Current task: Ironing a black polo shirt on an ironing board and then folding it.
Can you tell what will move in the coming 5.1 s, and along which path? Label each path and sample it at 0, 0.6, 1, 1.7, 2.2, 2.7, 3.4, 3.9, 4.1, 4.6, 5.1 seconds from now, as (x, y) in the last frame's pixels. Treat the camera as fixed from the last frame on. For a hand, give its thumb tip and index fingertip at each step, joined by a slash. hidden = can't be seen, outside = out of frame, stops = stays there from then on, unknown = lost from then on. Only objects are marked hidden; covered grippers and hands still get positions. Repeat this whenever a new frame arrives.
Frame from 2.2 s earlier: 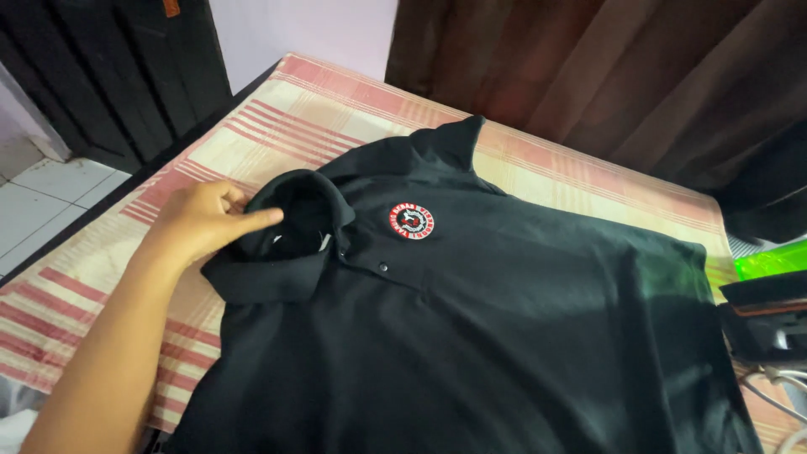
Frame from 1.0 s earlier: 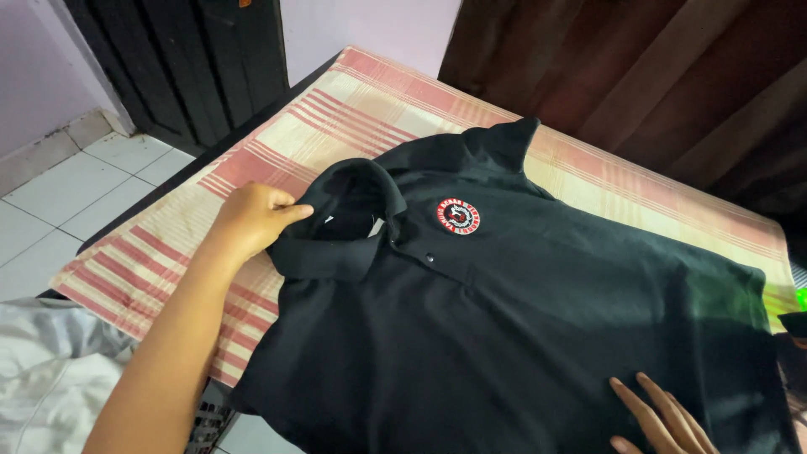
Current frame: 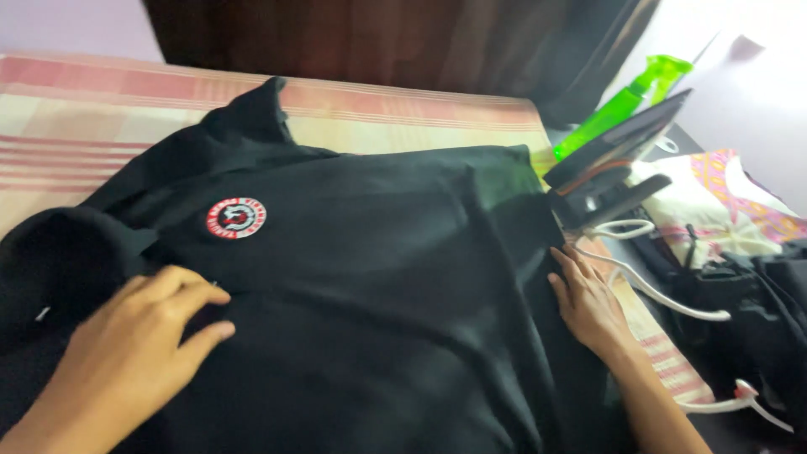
black polo shirt: (328, 309) (323, 299) (324, 291) (324, 291) (324, 291) (330, 288) (329, 294) (323, 295) (331, 285) (324, 283) (323, 275)
dark iron with orange trim: (605, 174) (605, 174) (611, 168) (633, 178) stops
left hand: (224, 335)/(224, 302) (251, 351)/(257, 302) (251, 348)/(253, 300) (245, 351)/(250, 303) (265, 339)/(260, 303) (300, 324)/(298, 302) (303, 324)/(308, 294) (312, 245)/(320, 230) (329, 178)/(341, 169) (305, 158)/(304, 154) (297, 122)/(294, 122)
right hand: (552, 277)/(556, 248) (586, 225)/(624, 220) (612, 195)/(614, 198) (636, 203)/(642, 200) (638, 208)/(673, 207) (539, 223)/(557, 223) (506, 192)/(498, 180) (513, 172)/(510, 159) (515, 171)/(509, 154) (517, 170)/(509, 155) (524, 171)/(518, 148)

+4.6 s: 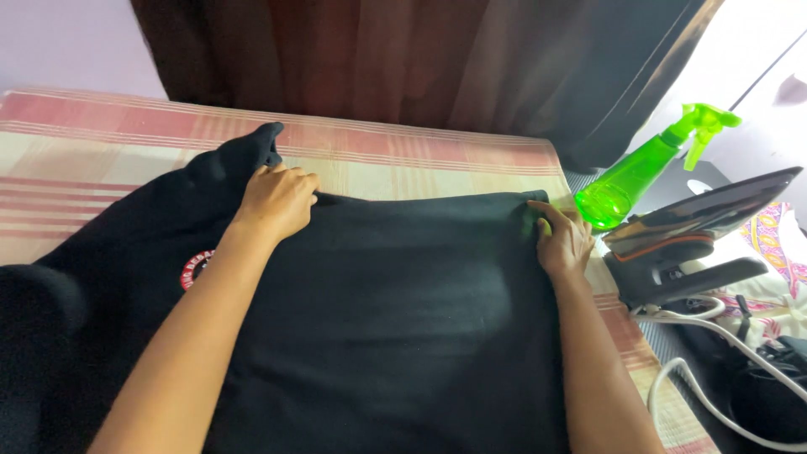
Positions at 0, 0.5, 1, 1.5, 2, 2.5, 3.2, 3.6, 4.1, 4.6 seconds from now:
black polo shirt: (322, 334) (320, 328) (322, 326) (323, 325) (322, 324) (321, 318) (318, 321) (316, 321) (319, 322) (325, 320)
left hand: (311, 200)/(310, 195) (303, 165)/(299, 165) (305, 171)/(301, 168) (328, 191)/(328, 189) (323, 183)/(321, 184) (325, 178)/(324, 179) (316, 184)/(327, 187) (314, 188)/(324, 190) (352, 202)/(332, 182) (361, 191)/(358, 188)
right hand: (542, 222)/(533, 204) (551, 223)/(544, 197) (555, 222)/(542, 204) (543, 219)/(536, 211) (552, 207)/(551, 192) (551, 200)/(546, 198) (537, 194)/(531, 189) (538, 192)/(535, 191) (517, 200)/(518, 189) (496, 203)/(498, 196)

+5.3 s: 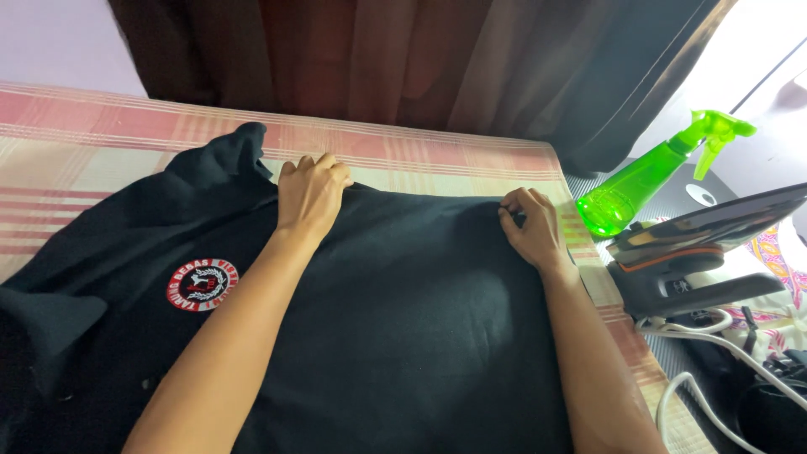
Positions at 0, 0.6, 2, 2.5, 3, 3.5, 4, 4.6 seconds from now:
left hand: (348, 182)/(343, 183) (339, 176)/(330, 177) (199, 168)/(151, 169) (160, 196)/(145, 196) (118, 180)/(76, 181) (119, 138)/(84, 150) (115, 140)/(83, 82) (152, 116)/(102, 100)

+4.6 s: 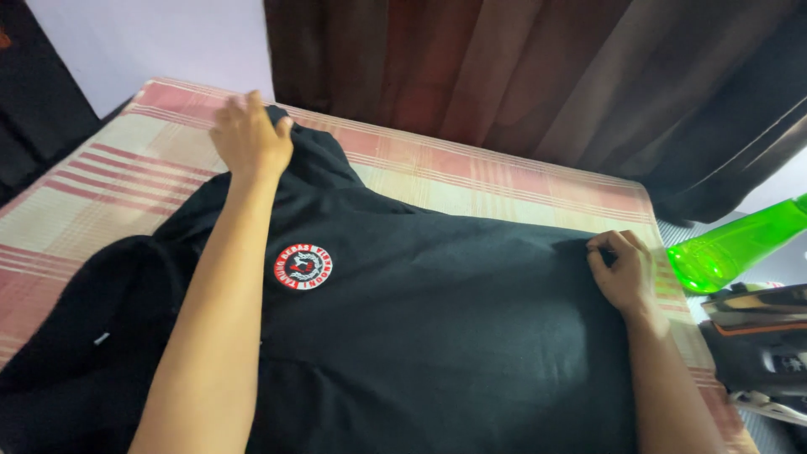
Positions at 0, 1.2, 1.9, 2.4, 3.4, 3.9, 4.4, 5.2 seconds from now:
left hand: (286, 116)/(252, 100) (300, 119)/(299, 102) (348, 131)/(339, 126) (355, 181)/(355, 180) (394, 201)/(404, 205) (433, 233)/(406, 207) (411, 202)/(411, 193) (427, 193)/(419, 189)
right hand: (593, 254)/(590, 248) (595, 254)/(591, 250) (595, 254)/(591, 249) (596, 254)/(592, 251) (596, 253)/(593, 246) (565, 250)/(559, 241) (552, 248)/(552, 242) (614, 240)/(610, 236)

